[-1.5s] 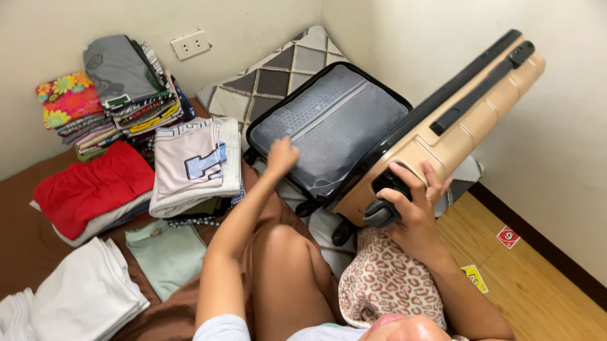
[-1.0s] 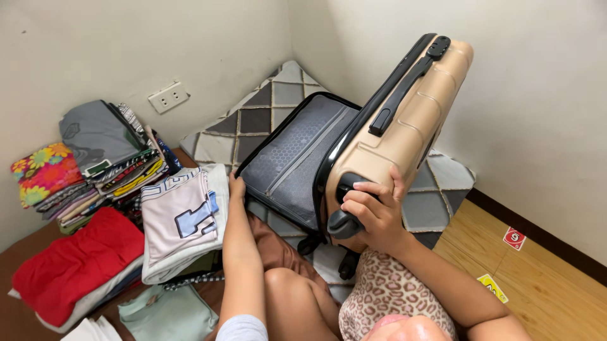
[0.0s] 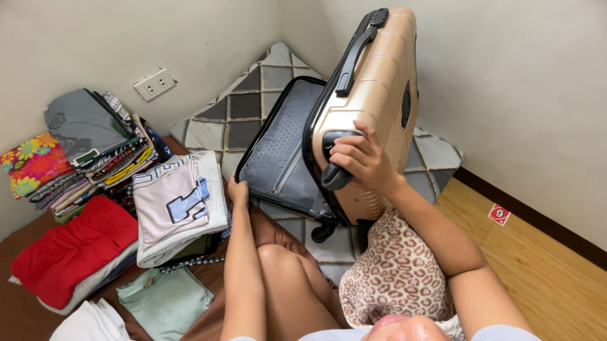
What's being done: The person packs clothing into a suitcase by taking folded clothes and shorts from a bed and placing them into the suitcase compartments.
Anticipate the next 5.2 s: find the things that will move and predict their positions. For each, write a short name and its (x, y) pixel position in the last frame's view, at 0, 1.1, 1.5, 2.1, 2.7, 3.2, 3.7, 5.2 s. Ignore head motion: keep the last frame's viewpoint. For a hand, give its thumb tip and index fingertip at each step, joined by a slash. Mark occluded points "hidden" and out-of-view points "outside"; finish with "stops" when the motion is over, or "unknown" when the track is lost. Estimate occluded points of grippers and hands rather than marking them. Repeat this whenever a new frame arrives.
rose-gold hard-shell suitcase: (337, 133) (386, 131) (405, 125) (396, 128) (385, 133) stops
left hand: (244, 181)/(237, 167) (323, 233)/(314, 233) (358, 247)/(347, 246) (309, 196)/(304, 194) stops
right hand: (331, 166)/(335, 158) (490, 86)/(498, 78) (589, 57)/(551, 43) (460, 165)/(467, 165) (430, 181)/(430, 173) stops

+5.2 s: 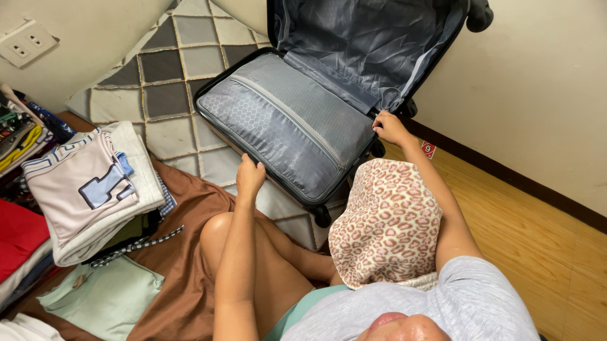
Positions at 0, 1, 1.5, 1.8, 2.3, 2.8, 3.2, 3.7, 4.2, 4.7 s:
rose-gold hard-shell suitcase: (330, 83) (327, 83) (327, 85) (327, 87) (324, 87) (323, 90) (326, 89) (325, 88) (320, 88) (317, 83)
left hand: (258, 163)/(249, 159) (256, 163)/(246, 159) (255, 163)/(247, 161) (255, 164)/(247, 161) (256, 162)/(248, 161) (251, 163)/(242, 156) (260, 165)/(245, 163) (253, 168)/(251, 170) (236, 163)/(235, 165) (231, 157)/(232, 158)
right hand: (372, 129)/(373, 127) (372, 135)/(372, 129) (371, 131)/(373, 128) (374, 134)/(375, 132) (334, 182)/(340, 180) (326, 202)/(323, 200) (331, 202)/(327, 199) (313, 212)/(312, 208) (290, 206)/(286, 203) (261, 170)/(258, 171)

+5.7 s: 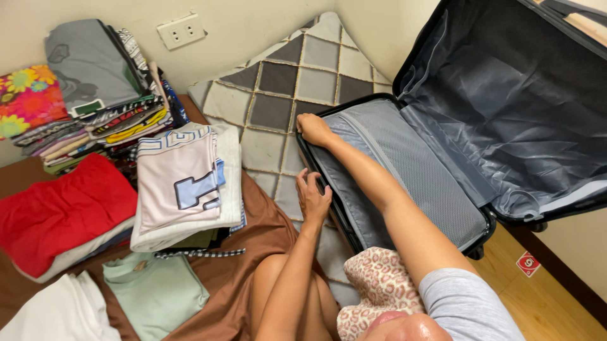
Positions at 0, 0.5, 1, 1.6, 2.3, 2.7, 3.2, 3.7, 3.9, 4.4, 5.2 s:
rose-gold hard-shell suitcase: (446, 152) (441, 146) (439, 144) (436, 141) (439, 145) (444, 143) (447, 144) (442, 147) (442, 156) (449, 163) (443, 150)
left hand: (328, 187)/(318, 175) (320, 155)/(311, 157) (316, 154)/(312, 158) (311, 153)/(309, 153) (322, 150)/(321, 153) (318, 148)/(318, 152) (318, 150)/(321, 158) (366, 180)/(369, 167) (374, 195)/(379, 167) (341, 205)/(353, 185) (335, 197)/(342, 180)
right hand: (304, 130)/(302, 129) (300, 138)/(299, 136) (301, 119)/(301, 120) (299, 122)/(298, 121) (371, 94)/(372, 94) (378, 96)/(383, 97) (380, 97)/(386, 96) (366, 141)/(363, 131) (382, 191)/(374, 154) (526, 125)/(542, 113) (449, 164)/(455, 161)

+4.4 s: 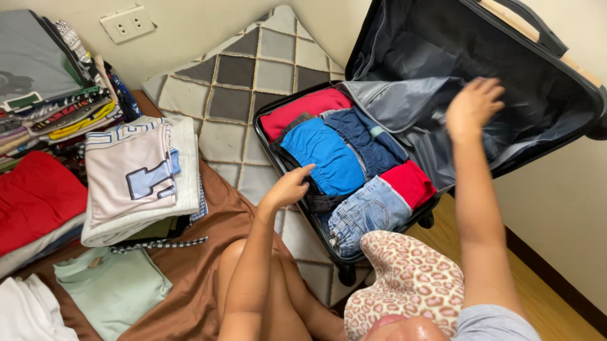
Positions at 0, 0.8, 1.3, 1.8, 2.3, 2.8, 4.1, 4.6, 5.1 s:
bright blue shorts: (324, 156) (324, 156) (324, 156) (326, 155) (335, 156) (327, 153) (243, 244) (294, 279) (298, 290)
leopard-print fleece blanket: (408, 282) (408, 282) (408, 282) (408, 282) (328, 286) (333, 290) (303, 334) outside outside
left hand: (305, 184)/(314, 164) (299, 178)/(305, 161) (301, 173)/(292, 154) (305, 178)/(299, 163) (251, 250)/(262, 231) (244, 289)/(249, 270) (212, 318)/(212, 298) (281, 323)/(272, 293) (236, 338)/(205, 314)
right hand: (463, 93)/(474, 80) (406, 139)/(411, 136) (331, 147)/(331, 135) (333, 140)/(344, 128) (340, 142)/(353, 137) (334, 144)/(345, 138) (258, 244)/(237, 202) (321, 303)/(334, 267) (401, 282)/(418, 263)

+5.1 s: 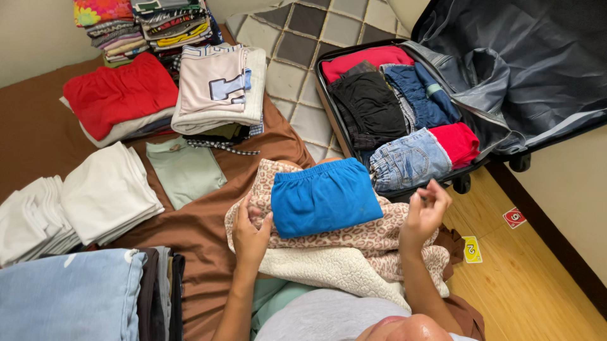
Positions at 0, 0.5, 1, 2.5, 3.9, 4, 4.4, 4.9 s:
bright blue shorts: (324, 198) (319, 194) (319, 192) (324, 235) stops
plain black shorts: (370, 104) (370, 104) (357, 94) (319, 203) (330, 196) (330, 194) (329, 193) (325, 191)
left hand: (271, 216)/(251, 194) (352, 200)/(351, 177) (342, 201)/(345, 181) (293, 211)/(265, 181) (299, 216)/(291, 191) (300, 215)/(291, 191) (299, 213)/(292, 190) (295, 213)/(289, 190)
right hand: (415, 194)/(433, 180) (381, 105)/(393, 91) (379, 109)/(387, 93) (372, 209)/(375, 192) outside outside (415, 293)/(402, 296) (346, 80)/(354, 76)

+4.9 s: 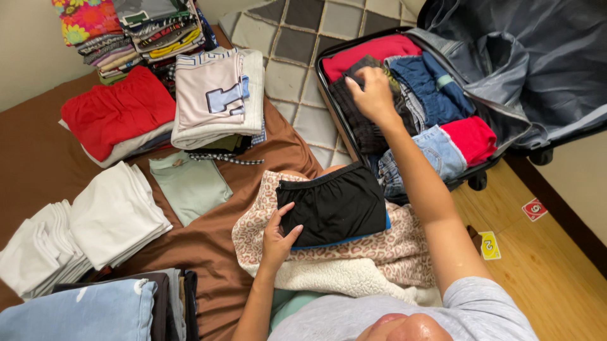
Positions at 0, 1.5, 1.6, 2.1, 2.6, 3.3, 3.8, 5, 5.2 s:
black shorts with yellow hem: (365, 114) (366, 106) (368, 110) (366, 112) (317, 199) (332, 227) (331, 227) (334, 212) (331, 212)
left hand: (303, 228)/(295, 204) (295, 227)/(289, 205) (295, 230)/(288, 209) (327, 221)/(332, 213) (292, 178)/(289, 154) (284, 230)/(275, 211) (271, 215)/(262, 199) (271, 217)/(265, 220) (275, 230)/(275, 229)
right hand: (350, 81)/(358, 75) (379, 97)/(379, 92) (381, 99)/(378, 97) (385, 69)/(380, 57) (362, 157)/(356, 129) (394, 199)/(396, 181) (401, 197)/(403, 190) (394, 189)/(394, 177) (394, 203)/(390, 192)

